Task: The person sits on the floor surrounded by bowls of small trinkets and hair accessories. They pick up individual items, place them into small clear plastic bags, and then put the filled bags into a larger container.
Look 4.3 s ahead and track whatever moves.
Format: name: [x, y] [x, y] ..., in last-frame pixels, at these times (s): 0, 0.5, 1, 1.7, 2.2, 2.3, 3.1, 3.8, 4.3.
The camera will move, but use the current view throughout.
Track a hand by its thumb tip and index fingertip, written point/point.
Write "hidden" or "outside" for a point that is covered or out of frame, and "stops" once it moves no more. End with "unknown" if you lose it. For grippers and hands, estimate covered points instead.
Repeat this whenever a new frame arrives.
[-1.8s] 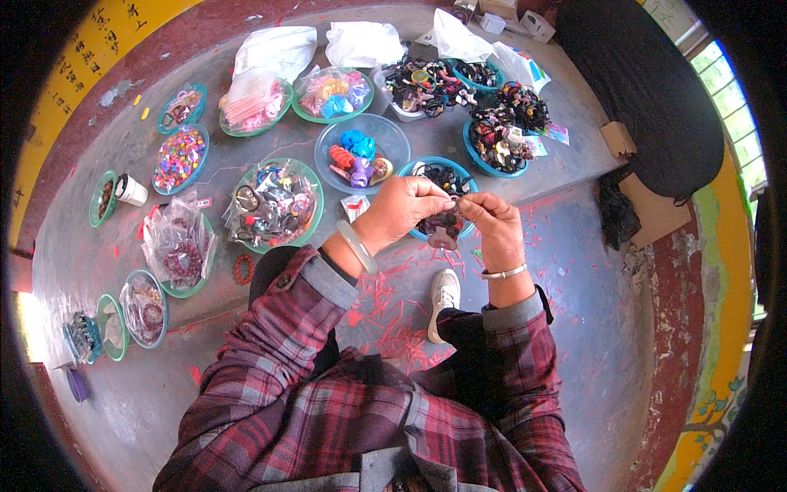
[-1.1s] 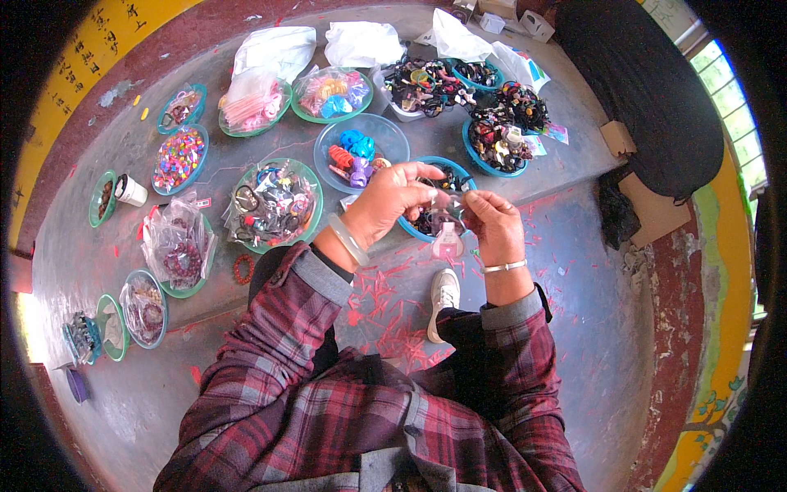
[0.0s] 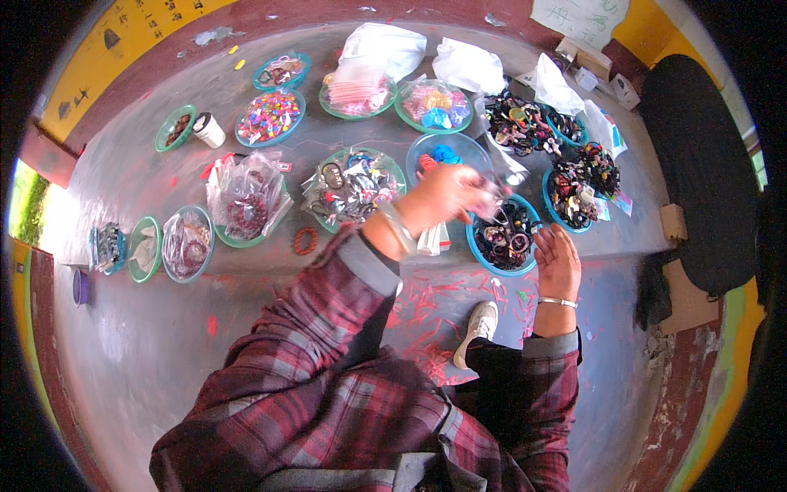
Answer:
clear bag with pink hair accessory: [489, 197] [304, 173] [329, 181] hidden hidden hidden hidden hidden hidden
stack of clear bags with red strips: [432, 240] [432, 240] [432, 240] [432, 240] [432, 240] [437, 229] [522, 226] [518, 224] [511, 221]
left hand: [490, 195]/[493, 195] [305, 177]/[301, 173] [324, 175]/[323, 181] [428, 160]/[421, 160] [421, 235]/[417, 233] [423, 242]/[420, 239] [492, 234]/[495, 225] [492, 217]/[494, 217] [490, 210]/[497, 208]
right hand: [561, 233]/[555, 226] [532, 237]/[527, 230] [523, 238]/[518, 231] [532, 237]/[523, 230] [539, 241]/[529, 236] [535, 242]/[525, 237] [505, 240]/[504, 234] [510, 238]/[510, 241] [514, 237]/[513, 236]

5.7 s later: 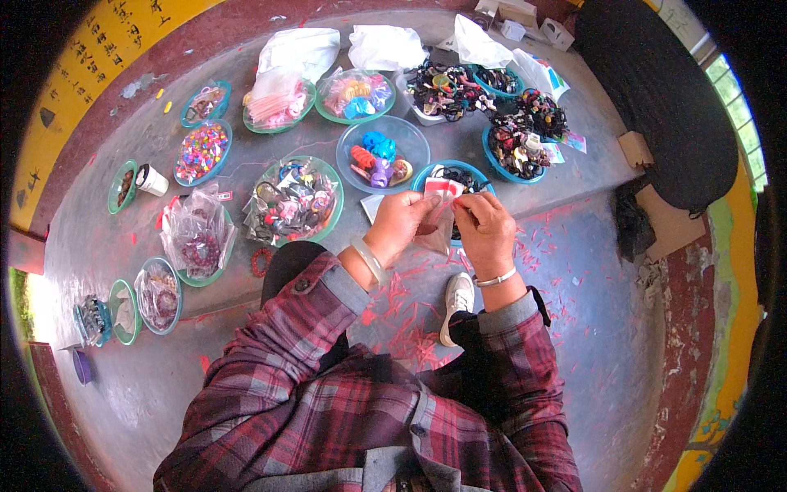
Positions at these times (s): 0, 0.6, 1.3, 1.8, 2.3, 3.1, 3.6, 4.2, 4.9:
stack of clear bags with red strips: [438, 214] [429, 222] [384, 218] [373, 206] stops
single clear bag with red strip: [453, 203] [501, 182] [469, 188] [457, 203] [447, 209] [452, 203] [454, 183] [452, 191] [457, 192]
left hand: [434, 196]/[439, 207] [427, 205]/[427, 218] [376, 207]/[378, 210] [443, 202]/[446, 205] [445, 193]/[450, 196] [448, 192]/[451, 189] [442, 186]/[442, 192] [444, 193]/[456, 195] [455, 206]/[457, 211]
right hand: [459, 206]/[462, 201] [510, 189]/[508, 187] [486, 194]/[482, 196] [476, 196]/[472, 197] [458, 210]/[453, 214] [451, 216]/[454, 218] [467, 205]/[467, 205] [469, 202]/[471, 195] [467, 209]/[465, 209]

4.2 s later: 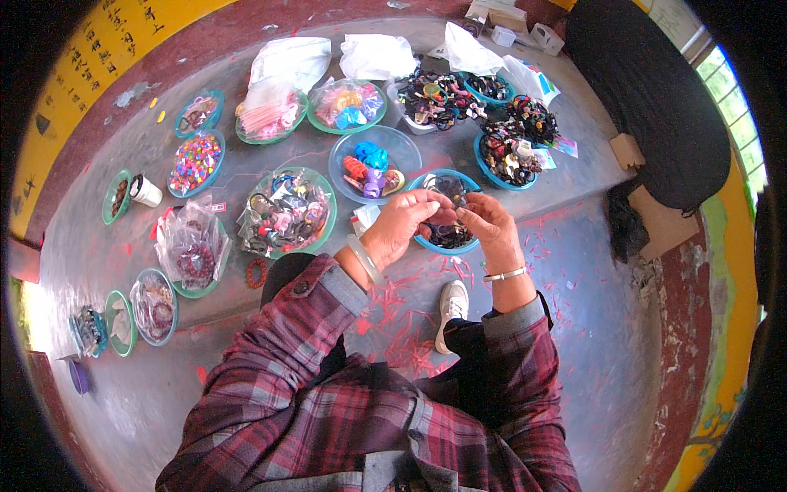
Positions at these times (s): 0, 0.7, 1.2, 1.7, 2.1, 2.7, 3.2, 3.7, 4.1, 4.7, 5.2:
single clear bag with red strip: [443, 200] [448, 202] [448, 201] [445, 200] [448, 201] [450, 199] [459, 197] [453, 205] [449, 203] [443, 202] [445, 193]
left hand: [435, 203]/[447, 205] [446, 216]/[449, 221] [444, 211]/[448, 215] [441, 210]/[442, 211] [444, 211]/[446, 214] [442, 210]/[440, 214] [447, 223]/[437, 220] [445, 211]/[448, 208] [440, 208]/[444, 209] [434, 198]/[443, 200] [434, 199]/[442, 200]
right hand: [460, 211]/[462, 205] [458, 218]/[457, 219] [454, 219]/[458, 219] [453, 220]/[457, 223] [460, 212]/[459, 218] [466, 205]/[466, 205] [450, 212]/[444, 212] [460, 216]/[457, 222] [452, 218]/[455, 223] [450, 223]/[451, 218] [442, 233]/[443, 232]

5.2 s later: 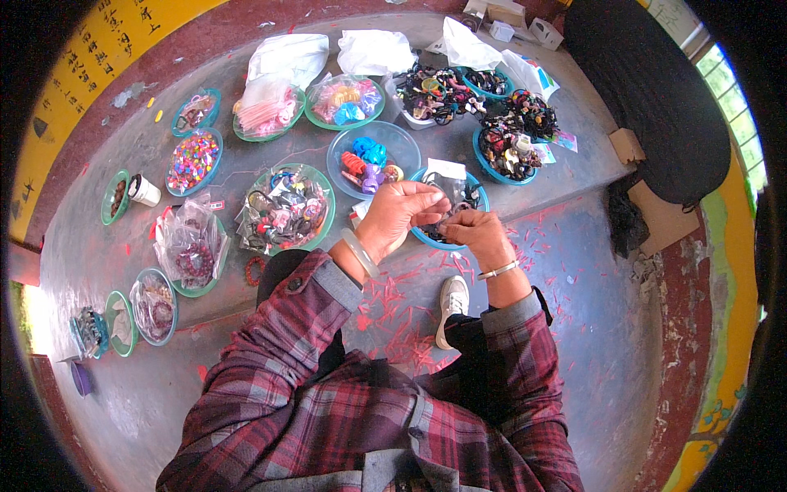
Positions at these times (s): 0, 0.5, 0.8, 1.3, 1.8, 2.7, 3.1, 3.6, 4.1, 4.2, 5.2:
single clear bag with red strip: [445, 188] [450, 201] [450, 201] [446, 193] [450, 207] [440, 215] [443, 212] [432, 202] [415, 189] [391, 170] [419, 186]
left hand: [434, 194]/[442, 195] [442, 202]/[446, 200] [444, 205]/[446, 207] [435, 198]/[434, 198] [439, 208]/[438, 206] [441, 219]/[449, 213] [443, 211]/[450, 200] [433, 201]/[439, 204] [407, 182]/[416, 183] [393, 167]/[405, 167] [410, 178]/[419, 180]
right hand: [442, 229]/[443, 227] [442, 223]/[443, 224] [442, 226]/[446, 225] [466, 217]/[470, 208] [451, 216]/[455, 200] [456, 220]/[451, 211] [452, 218]/[450, 210] [437, 231]/[432, 221] [472, 205]/[466, 192] [503, 189]/[501, 179] [450, 239]/[460, 225]

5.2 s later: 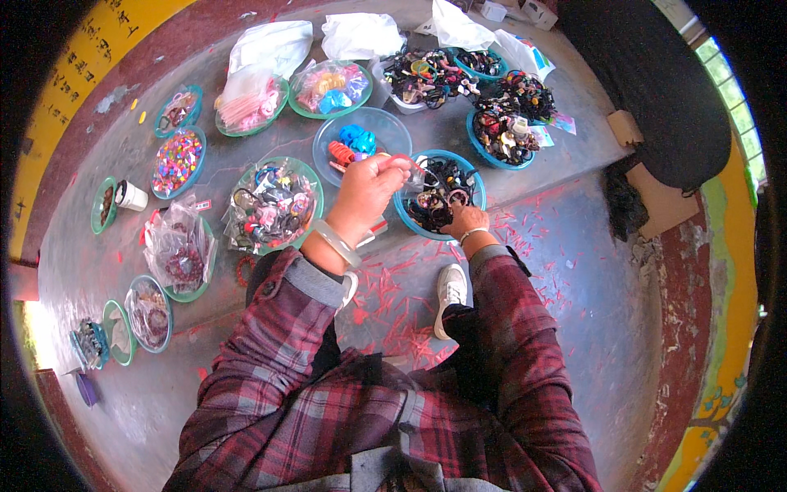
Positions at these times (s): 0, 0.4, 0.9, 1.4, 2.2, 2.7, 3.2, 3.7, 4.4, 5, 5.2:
single clear bag with red strip: [409, 177] [413, 178] [411, 179] [411, 182] [418, 187] [429, 196] [436, 209] [430, 208] [425, 205] [431, 207] [424, 197]
black hair ties with beads: hidden [442, 204] [494, 224] [489, 208] [473, 166] [458, 186] [458, 184] [472, 200] [463, 216] [460, 206] [457, 202]
left hand: [400, 170]/[410, 171] [399, 171]/[408, 172] [397, 172]/[406, 173] [398, 174]/[407, 175] [406, 170]/[414, 169] [410, 175]/[425, 170] [430, 197]/[445, 195] [424, 188]/[438, 187] [419, 191]/[434, 190] [416, 177]/[426, 178] [416, 177]/[422, 177]
right hand: [445, 228]/[456, 212] [439, 210]/[440, 205] [490, 192]/[489, 193] [422, 204]/[417, 199] [485, 154]/[477, 155] [476, 195]/[466, 182] [461, 191]/[462, 174] [487, 175]/[471, 174] [469, 191]/[458, 196] [464, 185]/[450, 179] [465, 184]/[450, 178]

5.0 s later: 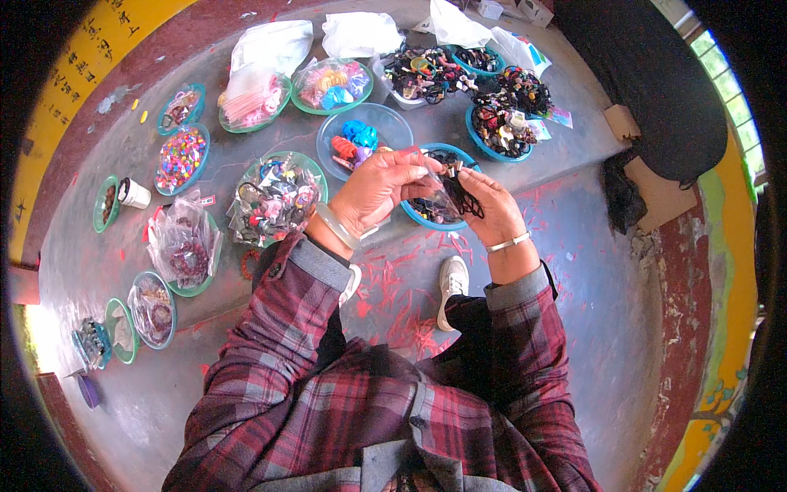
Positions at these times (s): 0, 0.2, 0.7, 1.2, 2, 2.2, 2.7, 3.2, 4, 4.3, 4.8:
single clear bag with red strip: [434, 193] [427, 184] [414, 173] [382, 144] [431, 194] [436, 198] [438, 201] [440, 199] [442, 204] [440, 203] [433, 203]
black hair ties with beads: [461, 193] [459, 189] [485, 183] [484, 184] [448, 185] [451, 189] [445, 192] [443, 202] [453, 195] [444, 201] [438, 202]
left hand: [420, 165]/[429, 166] [419, 165]/[425, 165] [413, 165]/[423, 168] [382, 137]/[398, 141] [429, 178]/[432, 186] [432, 183]/[434, 185] [436, 189]/[441, 186] [434, 185]/[433, 197] [439, 192]/[448, 187] [439, 193]/[447, 194] [435, 184]/[450, 185]
right hand: [465, 174]/[452, 168] [466, 172]/[452, 167] [489, 168]/[478, 161] [492, 171]/[486, 166] [442, 186]/[445, 174] [452, 186]/[456, 177] [450, 191]/[453, 184] [453, 211]/[441, 174] [459, 193]/[457, 184] [455, 200]/[448, 193] [460, 201]/[448, 187]

